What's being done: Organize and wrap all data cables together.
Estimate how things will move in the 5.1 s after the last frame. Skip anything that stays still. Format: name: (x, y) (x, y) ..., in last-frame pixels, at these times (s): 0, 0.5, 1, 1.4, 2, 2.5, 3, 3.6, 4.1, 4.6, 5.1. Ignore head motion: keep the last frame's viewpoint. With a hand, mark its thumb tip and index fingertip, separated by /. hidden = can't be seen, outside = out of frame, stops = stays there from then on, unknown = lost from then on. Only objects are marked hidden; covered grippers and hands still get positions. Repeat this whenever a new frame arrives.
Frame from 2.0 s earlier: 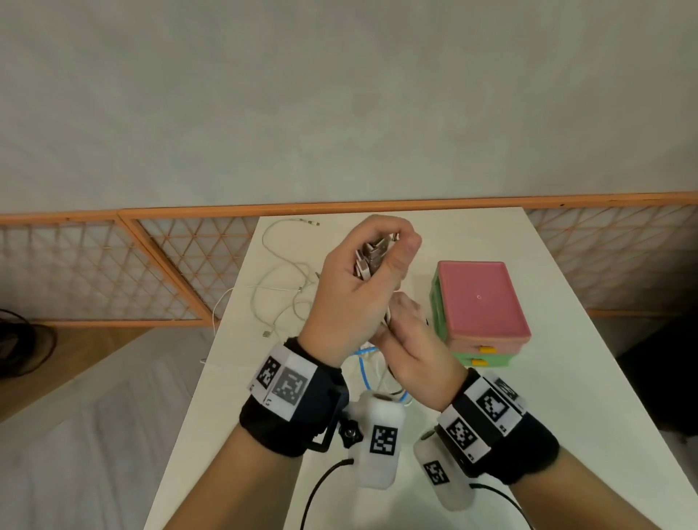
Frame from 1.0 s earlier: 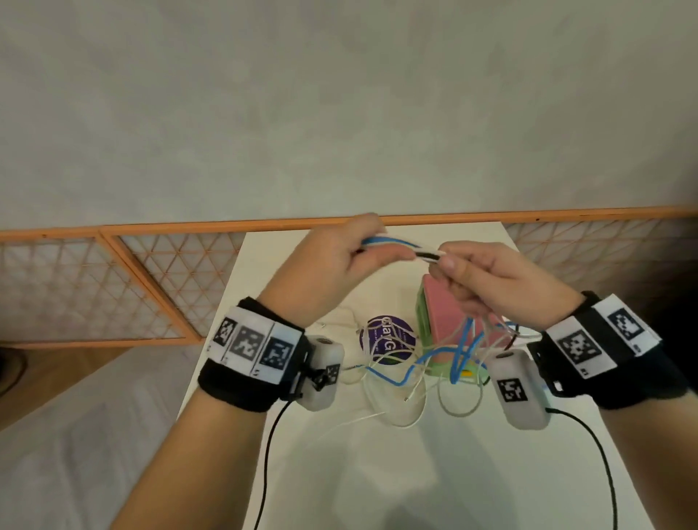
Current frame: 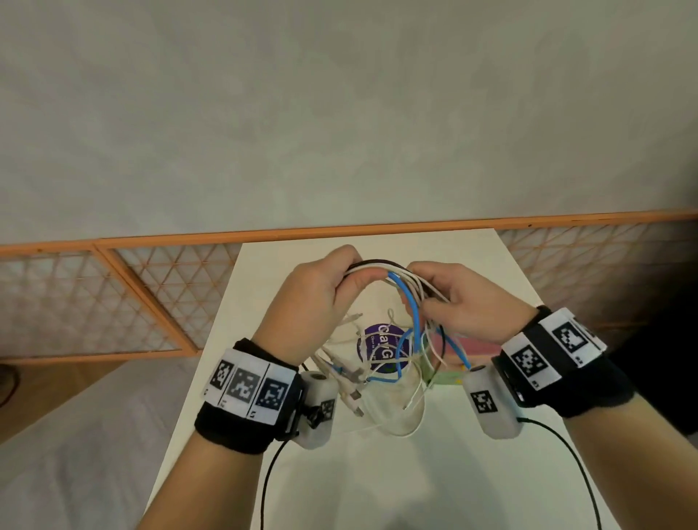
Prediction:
bundle of white, blue and black data cables: (398, 311) (358, 287) (326, 255) (295, 218) (321, 240) (343, 244) (375, 282) (363, 264) (361, 312) (369, 316) (357, 320)
left hand: (383, 270)/(361, 283) (298, 227)/(286, 248) (274, 179)/(268, 209) (225, 124)/(227, 167) (258, 173)/(258, 199) (298, 267)/(266, 210) (383, 245)/(354, 255) (324, 207)/(305, 241) (350, 264)/(324, 297) (353, 269)/(337, 303) (345, 275)/(330, 309)
right hand: (418, 304)/(400, 301) (405, 335)/(381, 298) (377, 313)/(360, 309) (391, 375)/(368, 345) (347, 272)/(345, 284) (378, 207)/(382, 235) (360, 241)/(356, 265) (375, 238)/(355, 223) (389, 229)/(394, 248) (393, 228)/(404, 250) (439, 191)/(438, 222)

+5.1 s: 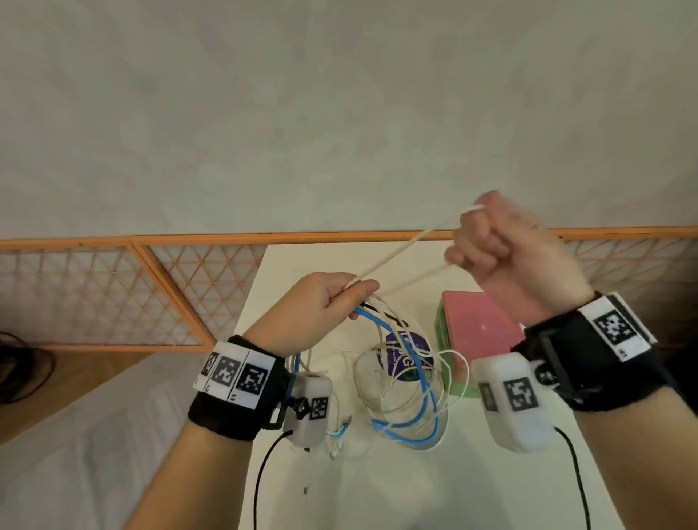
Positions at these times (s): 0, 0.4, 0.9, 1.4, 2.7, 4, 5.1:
bundle of white, blue and black data cables: (387, 328) (388, 335) (380, 346) (384, 345) (372, 296) (351, 217) (428, 269)
left hand: (376, 282)/(360, 315) (374, 293)/(360, 323) (360, 298)/(343, 332) (375, 346)/(371, 331) (336, 258)/(343, 256) (259, 76)/(249, 146) (353, 301)/(339, 324)
right hand: (476, 203)/(476, 234) (491, 205)/(464, 214) (521, 182)/(523, 217) (522, 200)/(520, 209) (348, 282)/(342, 280) (411, 293)/(404, 306) (468, 265)/(450, 246)

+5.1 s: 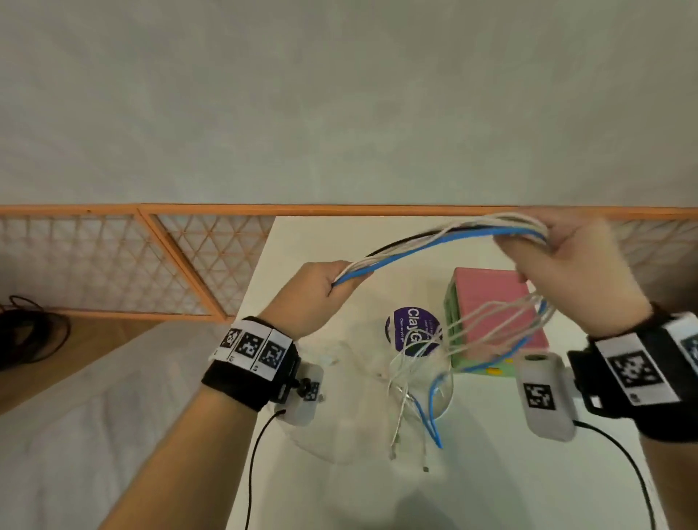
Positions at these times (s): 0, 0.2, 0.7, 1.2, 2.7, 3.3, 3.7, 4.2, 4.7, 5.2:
bundle of white, blue and black data cables: (447, 240) (427, 313) (416, 326) (418, 367) (417, 383) (412, 391) (421, 423) (374, 413) (316, 425) (331, 383)
left hand: (365, 273)/(350, 295) (379, 287)/(363, 295) (377, 299)/(359, 305) (408, 324)/(395, 321) (445, 327)/(433, 257) (432, 332)/(411, 305) (423, 370)/(431, 356) (318, 338)/(312, 336) (252, 341)/(257, 341) (327, 298)/(305, 286)
right hand: (492, 237)/(474, 215) (463, 332)/(489, 191) (450, 316)/(416, 281) (395, 370)/(395, 293) (382, 341)/(395, 284) (379, 337)/(415, 270) (395, 405)/(426, 304) (370, 431)/(359, 318) (317, 377)/(301, 375) (322, 316)/(314, 318)

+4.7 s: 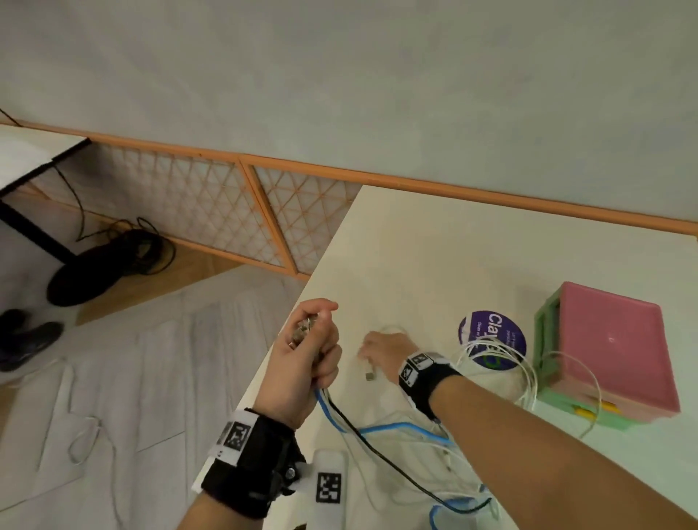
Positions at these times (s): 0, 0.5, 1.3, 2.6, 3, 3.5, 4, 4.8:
bundle of white, blue and black data cables: (376, 421) (399, 381) (496, 365) (513, 340) (473, 302) (452, 297) (466, 337) (459, 320)
left hand: (328, 316)/(332, 318) (413, 290)/(392, 271) (434, 219)/(425, 219) (498, 238)/(476, 270) (500, 265)/(466, 246) (454, 207)/(457, 247) (482, 276)/(459, 302) (519, 297)/(470, 315)
right hand: (377, 359)/(361, 352) (402, 307)/(393, 307) (478, 324)/(488, 354) (481, 294)/(474, 258) (474, 308)/(465, 311) (463, 322)/(471, 333) (510, 323)/(499, 325) (494, 293)/(486, 317)

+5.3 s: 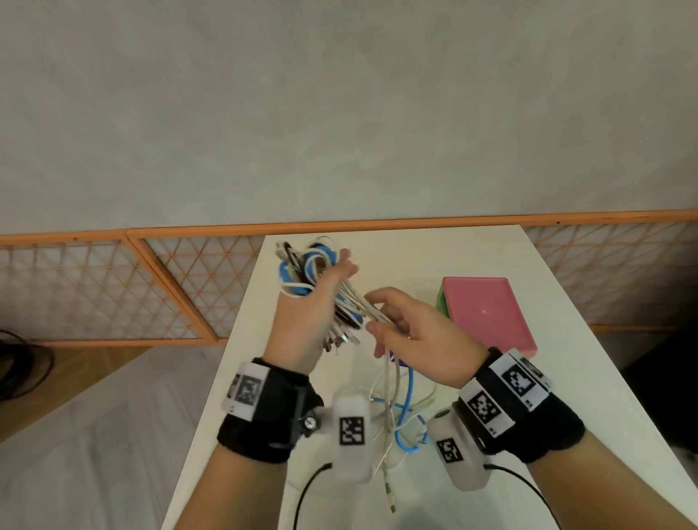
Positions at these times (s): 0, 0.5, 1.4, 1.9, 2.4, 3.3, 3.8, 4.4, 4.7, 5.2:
bundle of white, blue and black data cables: (338, 306) (227, 286) (367, 325) (346, 314) (356, 318) (318, 284) (292, 310) (358, 339) (344, 337) (360, 325)
left hand: (353, 261)/(358, 264) (229, 229)/(234, 243) (389, 307)/(383, 313) (362, 274)/(362, 292) (383, 281)/(382, 282) (346, 251)/(331, 274) (321, 287)/(303, 306) (398, 335)/(392, 328) (374, 321)/(368, 335) (386, 301)/(384, 289)
right hand: (367, 320)/(358, 310) (398, 331)/(404, 332) (401, 278)/(394, 285) (387, 297)/(382, 292) (373, 313)/(369, 257) (352, 345)/(347, 276) (371, 355)/(374, 350) (371, 357)/(376, 315) (402, 329)/(397, 319) (386, 300)/(375, 275)

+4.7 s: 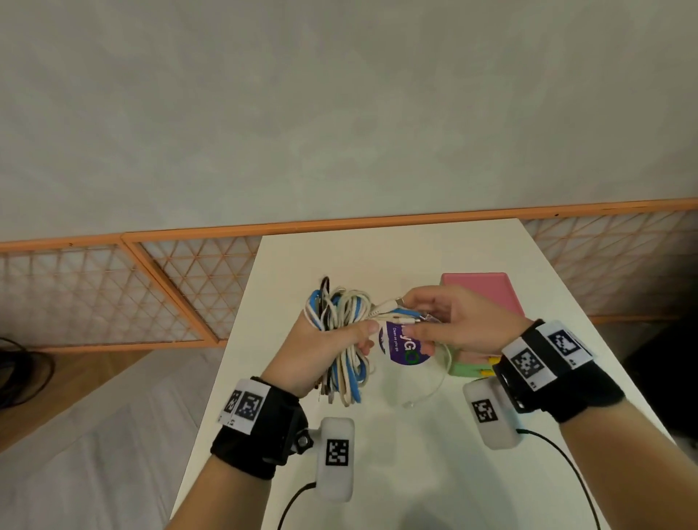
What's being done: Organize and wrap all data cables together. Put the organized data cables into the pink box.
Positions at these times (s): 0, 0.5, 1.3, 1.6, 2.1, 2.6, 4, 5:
bundle of white, blue and black data cables: (342, 339) (358, 327) (286, 298) (310, 318) (361, 344) (356, 329) (480, 324) (480, 371)
pink drawer of the small box: (482, 355) (482, 355) (482, 355) (482, 355) (482, 355) (482, 355) (567, 389) (587, 375)
left hand: (372, 322)/(366, 336) (384, 302)/(382, 289) (310, 269)/(308, 277) (342, 304)/(336, 302) (397, 334)/(399, 332) (382, 308)/(375, 322) (490, 336)/(481, 323) (494, 372)/(475, 364)
right hand: (401, 329)/(396, 319) (384, 300)/(372, 275) (401, 332)/(383, 317) (381, 351)/(378, 333) (376, 348)/(394, 260) (386, 353)/(378, 309) (534, 389)/(545, 363) (520, 402)/(513, 350)

